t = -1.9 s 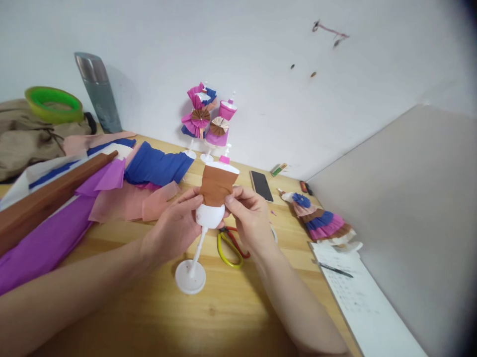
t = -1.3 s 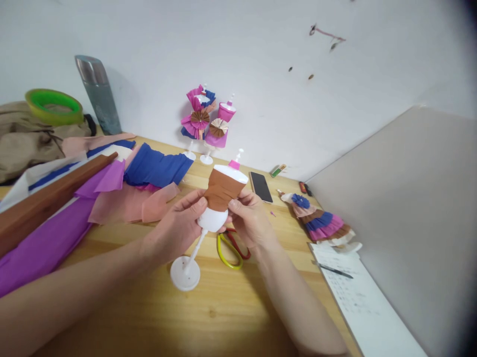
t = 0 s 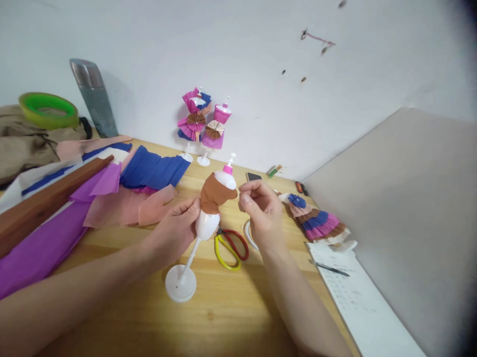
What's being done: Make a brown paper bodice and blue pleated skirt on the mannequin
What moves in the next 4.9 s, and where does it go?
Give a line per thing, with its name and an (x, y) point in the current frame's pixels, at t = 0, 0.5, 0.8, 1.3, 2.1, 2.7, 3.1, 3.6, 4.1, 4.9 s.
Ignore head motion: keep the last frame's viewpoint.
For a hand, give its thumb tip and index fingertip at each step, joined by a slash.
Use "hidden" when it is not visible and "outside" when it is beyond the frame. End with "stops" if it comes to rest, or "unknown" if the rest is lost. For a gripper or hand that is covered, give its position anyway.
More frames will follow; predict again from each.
brown crepe paper bodice piece: (216, 193) (222, 198) (225, 200) (218, 189) (218, 193) (221, 193) (218, 194) (218, 192) (216, 191) (215, 187)
left hand: (212, 200)/(215, 206) (217, 205)/(219, 215) (220, 207)/(222, 212) (209, 199)/(211, 200) (211, 204)/(210, 205) (204, 204)/(203, 207) (205, 202)/(206, 206) (205, 201)/(202, 206) (214, 205)/(201, 206) (213, 202)/(201, 204)
right hand: (240, 194)/(241, 192) (241, 195)/(243, 202) (251, 191)/(248, 200) (234, 200)/(236, 208) (215, 210)/(214, 202) (215, 209)/(215, 200) (213, 212)/(211, 201) (214, 209)/(212, 195) (220, 203)/(213, 203) (213, 200)/(220, 209)

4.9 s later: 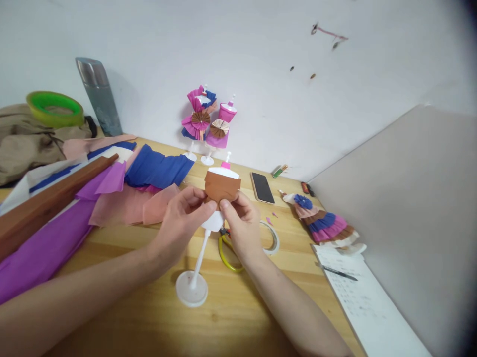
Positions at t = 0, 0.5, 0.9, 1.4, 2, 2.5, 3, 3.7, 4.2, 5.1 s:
left hand: (220, 203)/(207, 205) (217, 199)/(209, 200) (218, 199)/(209, 201) (221, 201)/(213, 200) (221, 200)/(216, 199) (221, 203)/(217, 199) (220, 204)/(214, 200) (221, 209)/(215, 207) (207, 190)/(208, 184) (203, 183)/(195, 189)
right hand: (219, 201)/(226, 210) (219, 202)/(224, 210) (219, 203)/(218, 209) (214, 204)/(220, 207) (227, 200)/(229, 205) (226, 201)/(227, 208) (215, 209)/(220, 205) (217, 206)/(225, 204) (220, 207)/(223, 203) (215, 210)/(223, 207)

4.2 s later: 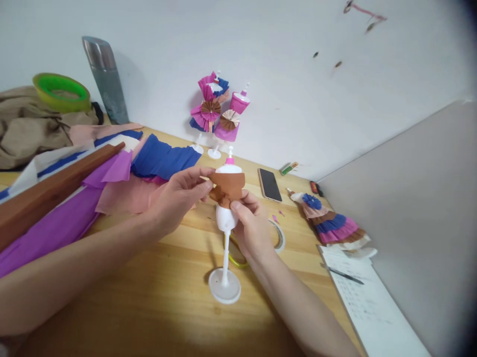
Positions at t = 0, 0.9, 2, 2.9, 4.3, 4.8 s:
white miniature mannequin on stand: (227, 216) (223, 219) (222, 215) (224, 213) (225, 211) (218, 211)
brown crepe paper bodice piece: (227, 187) (226, 188) (224, 183) (229, 183) (235, 178) (232, 184)
left hand: (216, 184)/(217, 177) (214, 175)/(204, 181) (218, 194)/(209, 204) (213, 194)/(210, 207) (225, 195)/(223, 188) (221, 191)/(235, 187)
right hand: (229, 202)/(232, 198) (224, 204)/(231, 201) (225, 205)/(233, 197) (226, 201)/(237, 196) (245, 201)/(243, 195) (240, 195)/(251, 181)

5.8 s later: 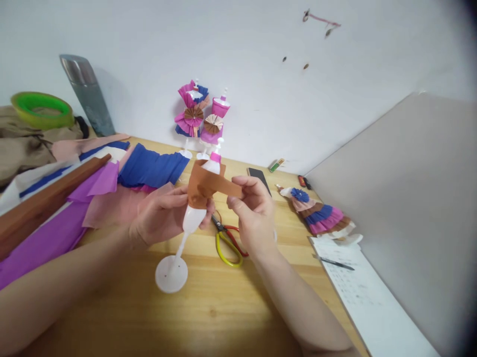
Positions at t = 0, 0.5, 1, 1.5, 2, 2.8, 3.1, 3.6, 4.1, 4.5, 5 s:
white miniature mannequin on stand: (194, 216) (186, 226) (195, 230) (200, 207) (193, 216) (184, 242) stops
brown crepe paper bodice piece: (207, 185) (205, 201) (214, 206) (232, 200) (218, 217) (208, 246) (207, 246) (204, 248) (203, 248) (205, 248) (207, 252)
left hand: (192, 197)/(210, 195) (186, 210)/(203, 222) (196, 211)/(215, 214) (205, 214)/(221, 213) (196, 226)/(209, 227) (190, 251)/(193, 249) (191, 246)/(188, 248) (189, 246)/(193, 248) (185, 247)/(195, 242) (196, 249)/(198, 239) (189, 247)/(201, 240)
right hand: (227, 195)/(233, 182) (215, 224)/(205, 191) (234, 195)/(234, 194) (282, 177)/(270, 173) (217, 232)/(218, 219) (205, 258)/(207, 236) (208, 260)/(209, 245) (211, 261)/(209, 261) (210, 256)/(208, 254) (212, 258)/(214, 259) (220, 239)/(209, 225)

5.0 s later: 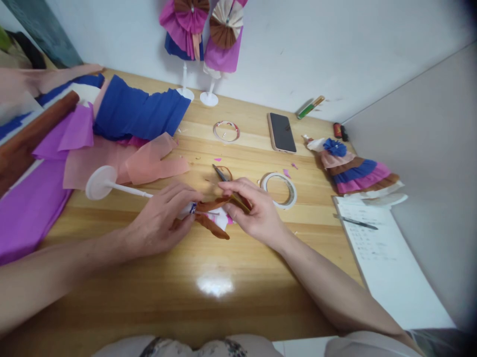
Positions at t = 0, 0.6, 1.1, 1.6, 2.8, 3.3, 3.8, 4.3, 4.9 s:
brown crepe paper bodice piece: (212, 217) (208, 228) (206, 228) (203, 231) (208, 213) (208, 212) (209, 212) (210, 212) (213, 209)
left hand: (190, 212)/(205, 205) (194, 206)/(197, 210) (195, 204)/(196, 205) (193, 207)/(195, 205) (198, 224)/(196, 213) (196, 207)/(193, 214) (194, 208)/(196, 209) stops
right hand: (228, 201)/(215, 186) (233, 215)/(230, 213) (214, 236)/(204, 235) (217, 237)/(217, 247) (219, 218)/(216, 222) (218, 214)/(223, 223) (217, 209)/(219, 210) (219, 210)/(221, 201) (221, 198)/(221, 178)

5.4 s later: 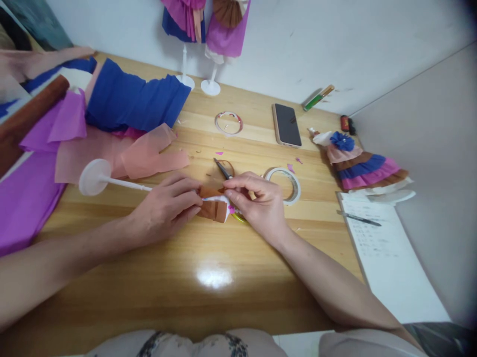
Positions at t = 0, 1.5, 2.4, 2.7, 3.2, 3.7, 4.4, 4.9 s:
left hand: (198, 203)/(199, 208) (200, 203)/(208, 200) (195, 200)/(200, 209) (193, 198)/(198, 205) (192, 207)/(196, 208) (194, 210)/(196, 206) (199, 202)/(206, 195) (200, 195)/(205, 198)
right hand: (227, 189)/(221, 189) (227, 206)/(221, 202) (227, 207)/(222, 213) (228, 208)/(220, 213) (233, 214)/(218, 215) (225, 217)/(218, 216) stops

